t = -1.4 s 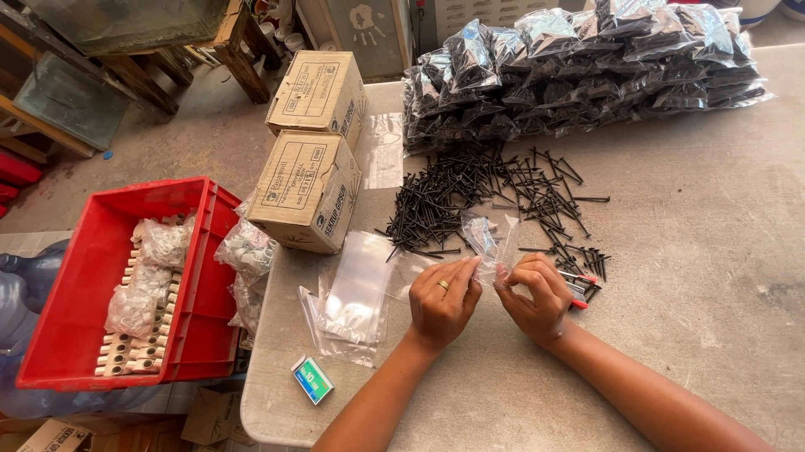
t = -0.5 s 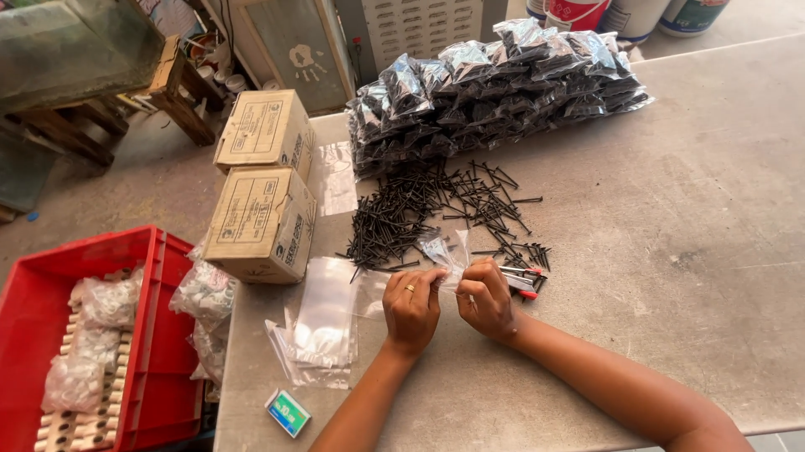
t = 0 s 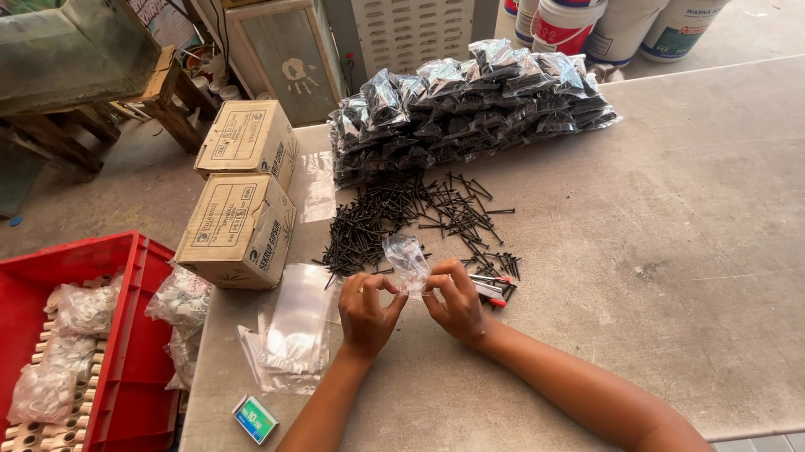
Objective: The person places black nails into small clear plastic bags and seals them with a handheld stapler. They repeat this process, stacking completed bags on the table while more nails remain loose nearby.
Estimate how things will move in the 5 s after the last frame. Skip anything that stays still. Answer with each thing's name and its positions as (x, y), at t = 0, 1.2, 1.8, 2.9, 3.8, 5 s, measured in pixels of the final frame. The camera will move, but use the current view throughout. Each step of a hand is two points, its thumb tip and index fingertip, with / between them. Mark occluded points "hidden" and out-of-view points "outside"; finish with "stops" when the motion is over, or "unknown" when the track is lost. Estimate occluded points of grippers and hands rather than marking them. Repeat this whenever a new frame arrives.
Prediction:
small clear plastic bag: (407, 265) (423, 266) (413, 276) (427, 302) (439, 305) (406, 288)
left hand: (405, 283)/(387, 293) (421, 281)/(389, 271) (406, 294)/(395, 278) (442, 317)/(434, 310) (449, 338)/(445, 296) (433, 300)/(422, 280)
right hand: (426, 279)/(429, 290) (428, 291)/(423, 301) (424, 285)/(420, 299) (445, 318)/(438, 304) (458, 304)/(434, 312) (443, 226)/(440, 228)

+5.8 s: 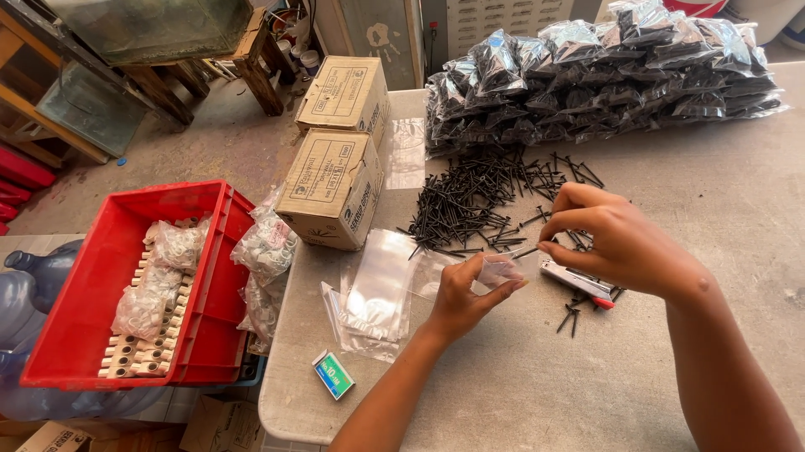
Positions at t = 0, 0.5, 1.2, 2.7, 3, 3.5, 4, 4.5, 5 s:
small clear plastic bag: (497, 272) (501, 279) (494, 284) (505, 278) (507, 285) (510, 287) (505, 280) (495, 266) (487, 271)
black nail: (526, 252) (512, 266) (507, 277) hidden hidden hidden hidden hidden hidden
left hand: (519, 287)/(511, 264) (520, 291)/(510, 265) (520, 290)/(512, 276) (527, 304)/(523, 281) (528, 313)/(526, 304) (518, 293)/(518, 277) (519, 299)/(515, 274) (526, 307)/(516, 263) (481, 316)/(511, 256)
right hand: (540, 251)/(543, 244) (528, 268)/(526, 260) (518, 278)/(517, 277) (514, 276)/(538, 281) (511, 301)/(523, 297) (516, 309)/(540, 306) (515, 313)/(515, 303) (507, 274)/(495, 268) (511, 284)/(498, 275)

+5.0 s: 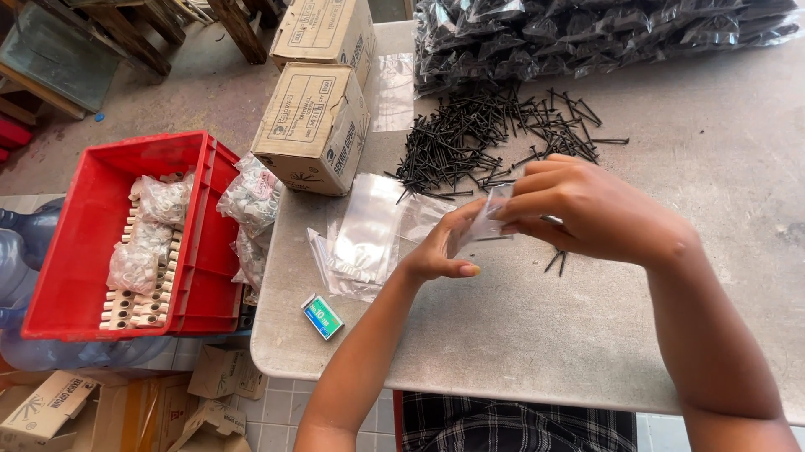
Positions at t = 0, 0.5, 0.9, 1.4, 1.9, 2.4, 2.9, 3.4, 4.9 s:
small clear plastic bag: (484, 222) (436, 183) (431, 181) (459, 195) (479, 218) (489, 230) (494, 235) (495, 245) (474, 219)
black nail: hidden hidden hidden (491, 170) (476, 194) (497, 217) (504, 226) hidden (482, 206)
left hand: (476, 269)/(510, 207) (467, 197)/(460, 163) (460, 191)/(450, 154) (482, 213)/(481, 184) (500, 234)/(498, 210) (506, 248)/(515, 215) (512, 253)/(509, 244) (522, 264)/(517, 256) (493, 232)/(494, 212)
right hand: (509, 235)/(495, 226) (509, 194)/(514, 193) (505, 176)/(505, 173) (501, 166)/(499, 166) (488, 201)/(485, 194) (510, 231)/(506, 222) (502, 244)/(512, 235) (501, 244)/(504, 243) (490, 213)/(496, 206)

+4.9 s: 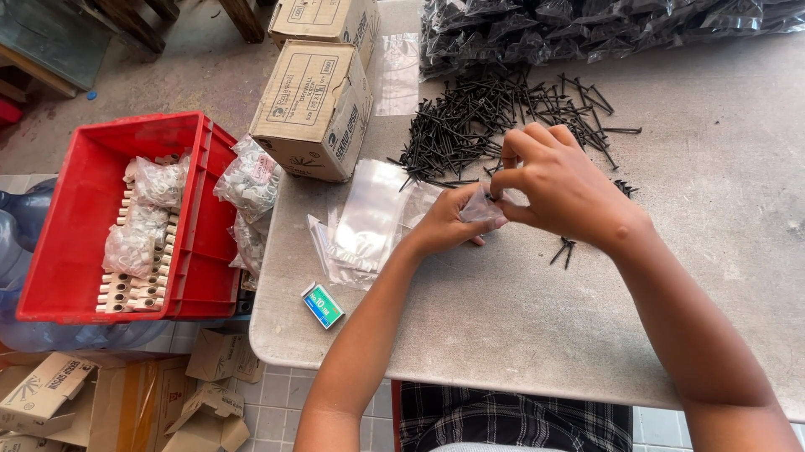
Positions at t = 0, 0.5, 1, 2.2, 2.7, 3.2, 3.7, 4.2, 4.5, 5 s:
small clear plastic bag: (482, 210) (489, 218) (450, 187) (487, 212) (418, 182) (437, 188) (486, 212) (485, 216) (483, 215) (477, 206)
pile of black nails: (469, 119) (469, 119) (469, 119) (469, 119) (479, 131) (492, 163) (504, 143) stops
black nail: hidden hidden hidden hidden hidden hidden (515, 157) (495, 193) hidden hidden
left hand: (502, 224)/(502, 203) (509, 239)/(514, 219) (469, 194)/(490, 169) (506, 228)/(516, 214) (430, 178)/(444, 163) (455, 189)/(468, 176) (505, 221)/(513, 207) (504, 225)/(513, 210) (501, 223)/(511, 207) (497, 217)/(510, 202)
right hand: (499, 204)/(506, 198) (501, 223)/(511, 229) (513, 159)/(513, 152) (492, 205)/(491, 200) (425, 132)/(438, 121) (487, 182)/(481, 163) (517, 154)/(523, 145) (500, 182)/(517, 178) (517, 173)/(527, 170) (525, 208)/(540, 204)

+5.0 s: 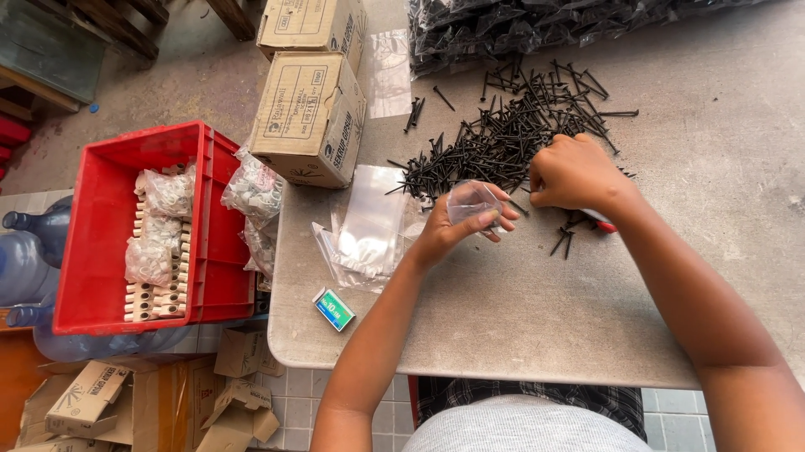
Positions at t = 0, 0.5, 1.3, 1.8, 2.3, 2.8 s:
small clear plastic bag: (472, 206) (481, 222) (479, 207) (483, 209) (484, 214) (488, 218)
black nail: hidden hidden hidden (519, 158) (494, 200) (488, 196)
left hand: (494, 217)/(507, 199) (506, 234)/(509, 222) (503, 221)/(504, 200) (503, 223)/(505, 206) (507, 225)/(504, 207) (512, 231)/(510, 221)
right hand: (526, 200)/(541, 194) (498, 224)/(509, 213) (519, 183)/(528, 177) (523, 176)/(526, 171) (505, 205)/(507, 197) (496, 206)/(498, 204)

